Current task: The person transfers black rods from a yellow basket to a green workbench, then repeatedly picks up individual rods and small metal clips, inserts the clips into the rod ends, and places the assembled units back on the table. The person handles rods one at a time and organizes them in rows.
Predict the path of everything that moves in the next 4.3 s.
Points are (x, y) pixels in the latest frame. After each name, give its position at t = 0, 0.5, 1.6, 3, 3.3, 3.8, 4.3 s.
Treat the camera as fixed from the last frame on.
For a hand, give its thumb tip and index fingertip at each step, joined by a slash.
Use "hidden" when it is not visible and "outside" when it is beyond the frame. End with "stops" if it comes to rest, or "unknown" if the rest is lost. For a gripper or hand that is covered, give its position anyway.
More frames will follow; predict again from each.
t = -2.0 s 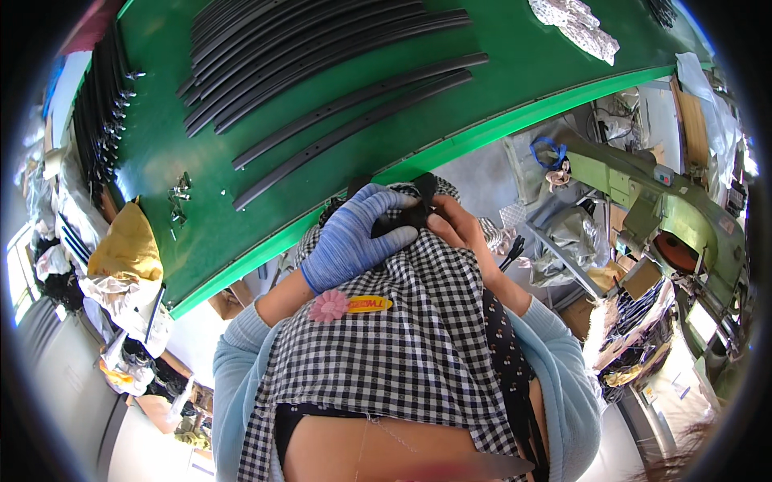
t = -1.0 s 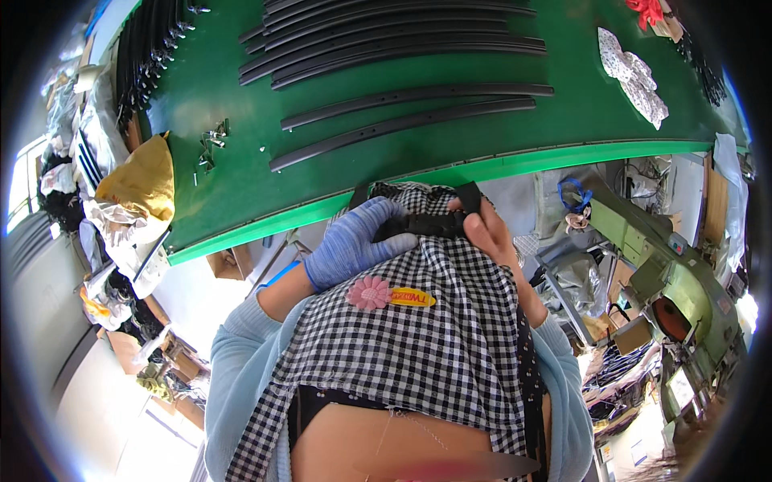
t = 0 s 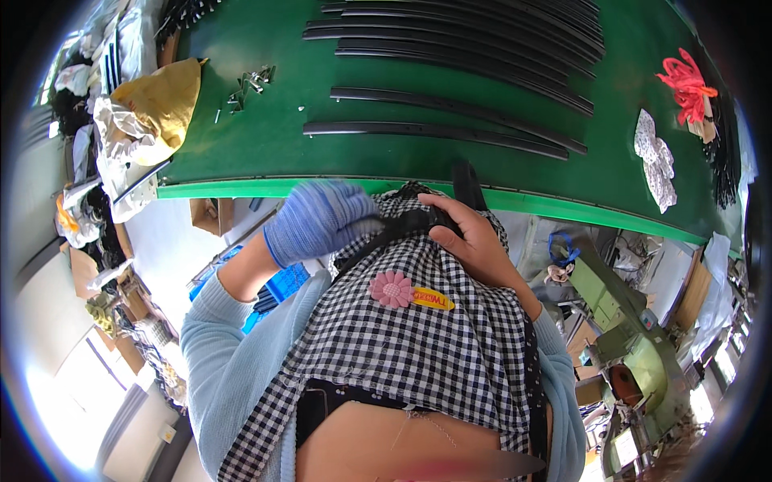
left hand: (376, 229)/(374, 205) (377, 173)/(382, 164) (388, 242)/(376, 230) (430, 241)/(420, 213) (418, 246)/(407, 221) (392, 260)/(389, 235) (418, 231)/(419, 219)
right hand: (426, 235)/(424, 197) (395, 229)/(405, 212) (422, 221)/(423, 212) (437, 225)/(436, 209) (428, 234)/(427, 221) (439, 228)/(437, 219) (434, 214)/(427, 185)

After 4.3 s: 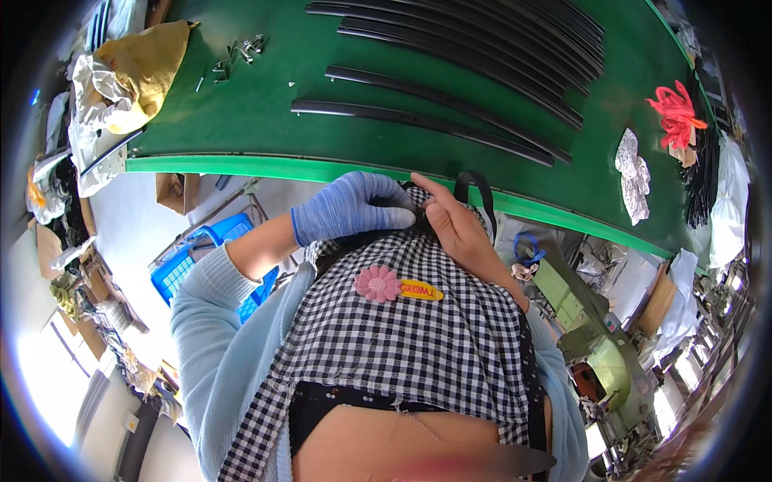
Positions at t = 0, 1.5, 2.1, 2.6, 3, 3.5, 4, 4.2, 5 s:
left hand: (407, 222)/(407, 210) (329, 199)/(330, 187) (345, 221)/(337, 203) (340, 220)/(341, 207) (303, 230)/(301, 220) (332, 221)/(331, 209) (306, 238)/(298, 226) (312, 219)/(305, 209) (322, 218)/(315, 205)
right hand: (426, 207)/(418, 177) (372, 199)/(378, 161) (360, 207)/(381, 163) (343, 226)/(369, 177) (327, 246)/(338, 210) (344, 232)/(355, 221) (336, 247)/(339, 214) (331, 243)/(345, 215) (303, 249)/(325, 224)

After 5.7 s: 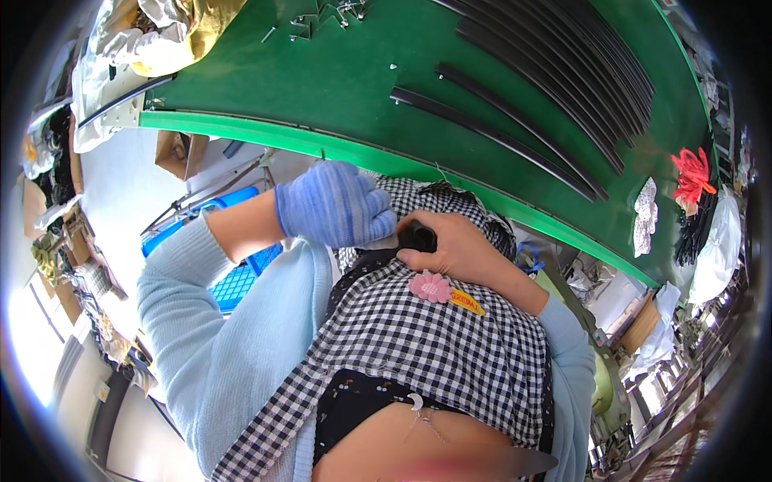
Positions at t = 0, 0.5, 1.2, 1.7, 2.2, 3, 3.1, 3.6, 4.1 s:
left hand: (380, 237)/(372, 216) (381, 240)/(373, 215) (381, 244)/(391, 228) (404, 253)/(412, 236) (407, 249)/(414, 235) (401, 245)/(402, 225) (391, 244)/(385, 227) (391, 245)/(397, 228) (368, 254)/(360, 236)

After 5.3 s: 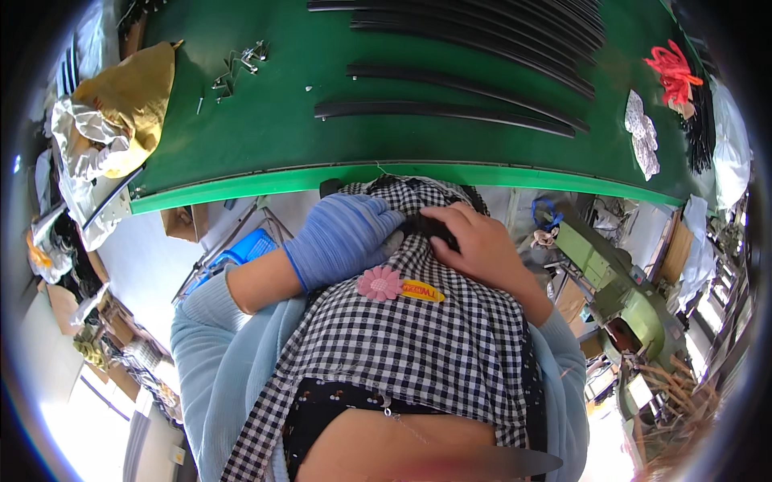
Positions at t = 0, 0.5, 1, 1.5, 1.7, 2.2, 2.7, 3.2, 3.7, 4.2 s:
curved black rod: (450, 111) (450, 111) (450, 111) (450, 111) (450, 111) (450, 111) (450, 111) (469, 101) (485, 85) (489, 126)
curved black rod: (473, 88) (473, 88) (473, 88) (473, 88) (473, 88) (473, 88) (473, 88) (481, 83) (490, 73) (489, 111)
left hand: (395, 245)/(390, 223) (366, 250)/(375, 234) (377, 244)/(379, 224) (392, 225)/(398, 201) (380, 244)/(390, 223) (440, 242)/(451, 229) (372, 103)/(365, 89) (394, 96)/(391, 77) (354, 59)/(346, 51) (253, 80)/(234, 78)
right hand: (435, 246)/(430, 210) (418, 245)/(416, 221) (429, 244)/(418, 222) (476, 223)/(466, 200) (480, 227)/(473, 210) (504, 250)/(503, 228) (531, 142)/(527, 121) (515, 121)/(521, 105) (503, 99)/(516, 78) (504, 113)/(509, 105)

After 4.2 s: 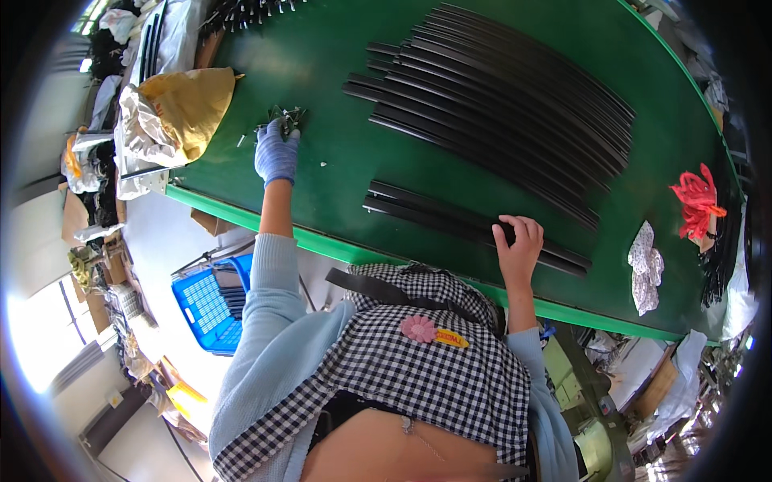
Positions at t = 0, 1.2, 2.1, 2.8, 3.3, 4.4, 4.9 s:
curved black rod: (489, 164) (489, 164) (471, 209) (474, 255) (495, 214) (487, 211) (487, 211)
small metal spring clip: (281, 123) (419, 186) (348, 168) (358, 217) hidden hidden hidden
small metal spring clip: hidden hidden hidden hidden (279, 136) (419, 211) (439, 206)
left hand: (293, 132)/(279, 124) (416, 202)/(414, 174) (338, 177)/(347, 156) (343, 203)/(401, 205) (297, 149)/(300, 140) (403, 198)/(430, 205) (425, 191)/(435, 189)
right hand: (498, 227)/(505, 220) (434, 189)/(430, 192) (470, 187)/(479, 203) (489, 234)/(487, 245) (485, 191)/(495, 203) (412, 218)/(424, 210) (433, 219)/(442, 208)

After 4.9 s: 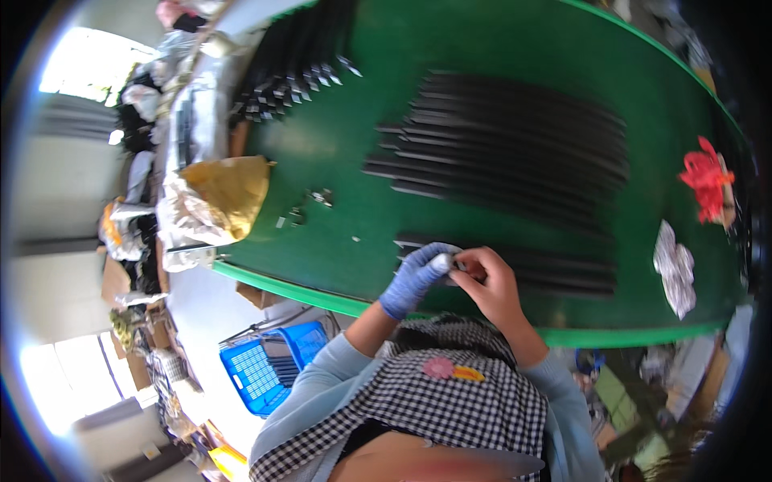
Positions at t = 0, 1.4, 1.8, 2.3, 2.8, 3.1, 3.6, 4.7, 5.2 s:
curved black rod: (501, 202) (660, 251) (531, 297) (515, 310) (509, 319) (507, 318) (504, 259) (507, 252) (507, 252)
small metal spring clip: (456, 263) (385, 228) (395, 237) (409, 277) hidden hidden hidden hidden hidden
small metal spring clip: hidden (297, 216) (297, 216) (297, 216) (297, 216) (297, 216) (297, 216) (450, 277) (451, 263)
left hand: (445, 251)/(456, 248) (364, 221)/(386, 213) (367, 234)/(393, 209) (388, 261)/(453, 267) (398, 273)/(448, 275) (403, 281)/(441, 275) (316, 226)/(303, 217) (450, 283)/(450, 271) (453, 279)/(452, 252)
right hand: (456, 274)/(463, 264) (695, 232)/(657, 213) (532, 289)/(536, 296) (521, 305)/(521, 304) (513, 309)/(510, 311) (510, 308)/(511, 311) (485, 264)/(496, 262) (448, 265)/(444, 279) (454, 266)/(455, 264)

